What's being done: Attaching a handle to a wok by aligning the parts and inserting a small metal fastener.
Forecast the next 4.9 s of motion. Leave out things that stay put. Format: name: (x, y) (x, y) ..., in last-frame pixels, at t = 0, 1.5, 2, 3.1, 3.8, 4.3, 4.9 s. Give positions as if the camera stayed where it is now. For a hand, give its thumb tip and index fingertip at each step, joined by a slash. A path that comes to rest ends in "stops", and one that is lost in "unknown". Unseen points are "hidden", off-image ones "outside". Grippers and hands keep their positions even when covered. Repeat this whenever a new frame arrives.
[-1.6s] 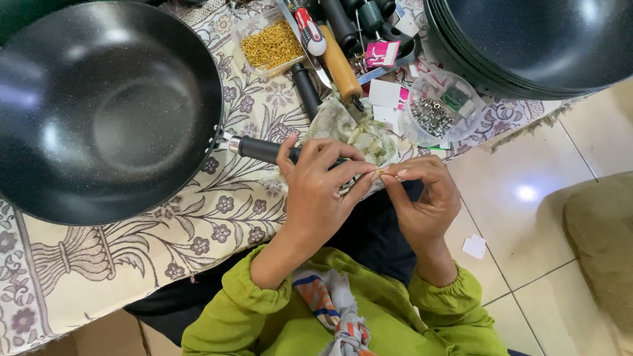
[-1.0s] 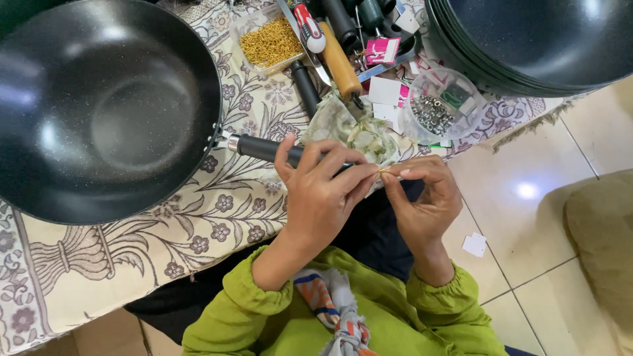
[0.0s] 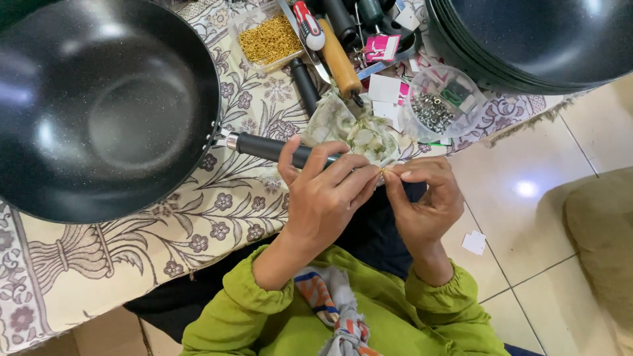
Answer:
right hand: (384, 167)/(402, 180) (383, 170)/(383, 171) (384, 172)/(383, 169) (377, 174)/(384, 172) (376, 172)/(382, 168) (379, 172)/(383, 170) (379, 171)/(384, 173)

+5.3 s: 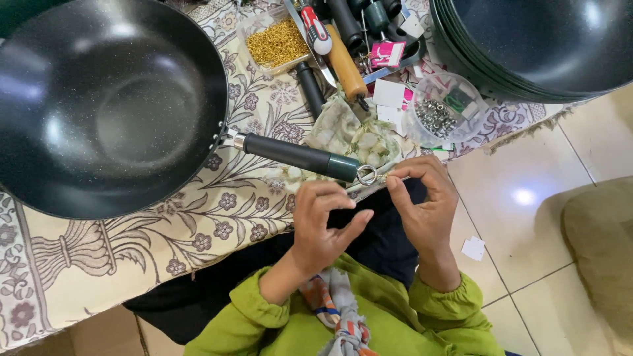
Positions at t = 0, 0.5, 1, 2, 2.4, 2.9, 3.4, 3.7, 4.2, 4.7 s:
small gold chain with green tag: (383, 178) (373, 194) (371, 201) (368, 202) (369, 202) (368, 202) (366, 201) (362, 199) (355, 193) (355, 193)
left hand: (369, 210)/(355, 203) (369, 204)/(363, 206) (363, 214)/(362, 213) (359, 213)/(358, 211) (359, 213)/(358, 211) (359, 214)/(357, 212) (354, 212)/(354, 209) (350, 212)/(349, 208) (332, 192)/(320, 177) (330, 172)/(327, 146)
right hand: (389, 174)/(392, 176) (383, 173)/(387, 175) (378, 174)/(383, 176) (377, 176)/(382, 180) (383, 176)/(384, 180) (378, 178)/(380, 179) (380, 173)/(378, 161) (378, 171)/(372, 160) (372, 178)/(372, 159) (370, 180)/(372, 159)

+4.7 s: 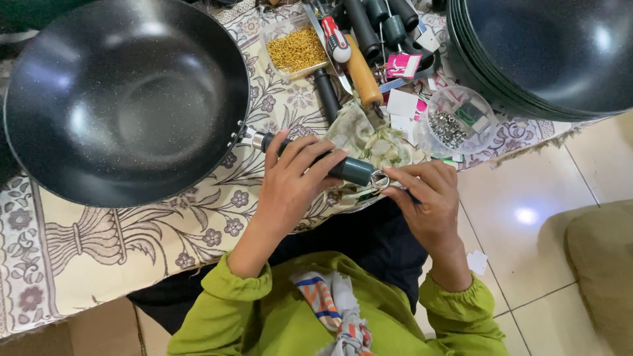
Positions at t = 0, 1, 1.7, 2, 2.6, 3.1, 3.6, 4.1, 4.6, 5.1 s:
right hand: (382, 186)/(386, 165) (378, 187)/(385, 166) (389, 178)/(383, 168) (389, 167)/(389, 193) (386, 168)/(378, 196) (387, 169)/(379, 196) (385, 167)/(379, 196) (387, 170)/(380, 198) (390, 165)/(391, 165) (352, 188)/(355, 158)

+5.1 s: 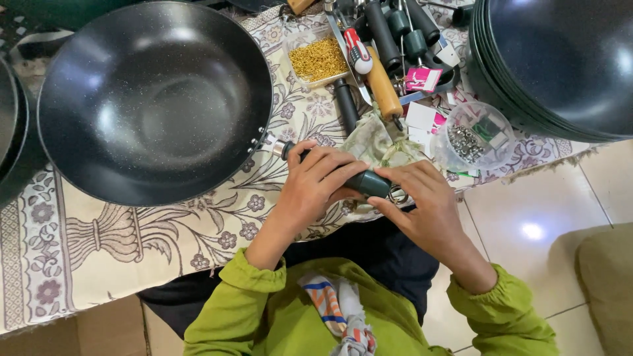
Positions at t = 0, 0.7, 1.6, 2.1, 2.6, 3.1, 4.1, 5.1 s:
right hand: (371, 197)/(377, 169) (368, 195)/(374, 167) (366, 196)/(373, 167) (361, 199)/(372, 168) (362, 200)/(373, 168) (358, 196)/(372, 168) (358, 197)/(373, 169) (363, 196)/(376, 170)

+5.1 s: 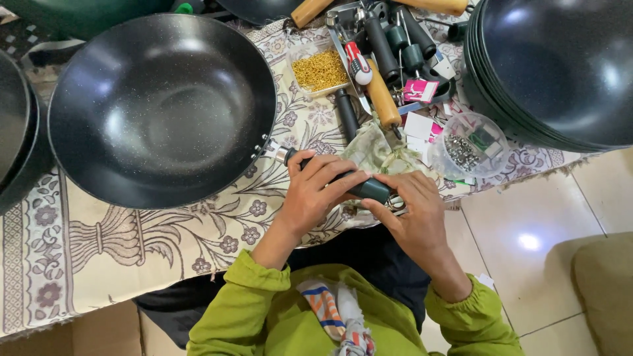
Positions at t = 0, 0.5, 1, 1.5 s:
left hand: (362, 189)/(369, 172) (363, 190)/(367, 172) (370, 200)/(369, 175) (360, 189)/(356, 169)
right hand: (365, 201)/(377, 176) (365, 208)/(384, 169) (418, 191)/(413, 180) (363, 209)/(376, 181)

